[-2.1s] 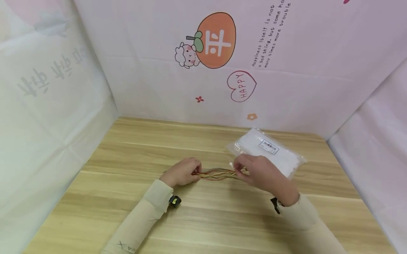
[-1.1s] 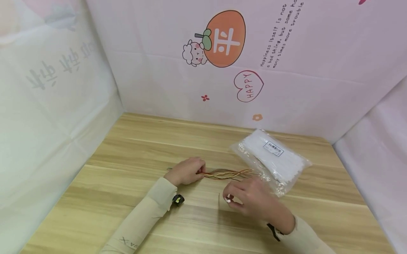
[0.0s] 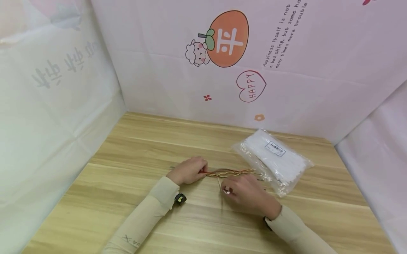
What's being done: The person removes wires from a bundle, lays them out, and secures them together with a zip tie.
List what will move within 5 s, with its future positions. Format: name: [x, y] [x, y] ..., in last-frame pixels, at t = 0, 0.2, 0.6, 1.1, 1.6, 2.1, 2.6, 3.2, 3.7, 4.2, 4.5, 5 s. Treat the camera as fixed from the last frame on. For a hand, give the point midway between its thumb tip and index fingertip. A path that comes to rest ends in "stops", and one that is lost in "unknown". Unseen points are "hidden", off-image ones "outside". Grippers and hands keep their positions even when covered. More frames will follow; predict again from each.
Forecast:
white zip tie: [221, 186] [222, 186] [221, 184] [220, 182] [218, 182] [216, 182] [217, 178] [221, 175] [221, 173] stops
left hand: [210, 175] [210, 176] [212, 174] [217, 167] [219, 167] [219, 167] [220, 164] [224, 162] [224, 163] [226, 162] stops
right hand: [230, 192] [229, 190] [227, 188] [225, 188] [226, 189] [223, 200] [222, 182] [226, 168] [227, 164] stops

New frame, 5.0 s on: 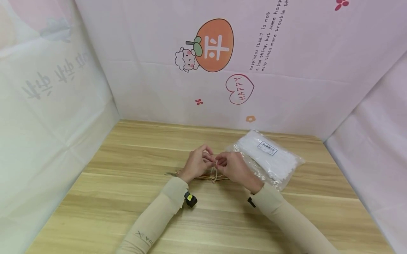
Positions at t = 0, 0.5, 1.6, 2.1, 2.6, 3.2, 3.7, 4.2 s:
bundle of colored wires: [212, 178] [212, 178] [212, 178] [214, 176] [213, 175] [210, 167] [208, 161] [209, 163]
white zip tie: [214, 172] [215, 172] [214, 169] [215, 158] [213, 157] [206, 146] [204, 148] [207, 155]
left hand: [218, 160] [220, 160] [217, 168] [214, 172] [215, 174] [212, 168] [210, 164] [208, 164]
right hand: [220, 164] [220, 162] [224, 157] [226, 141] [223, 138] [218, 151] [215, 164] [219, 166]

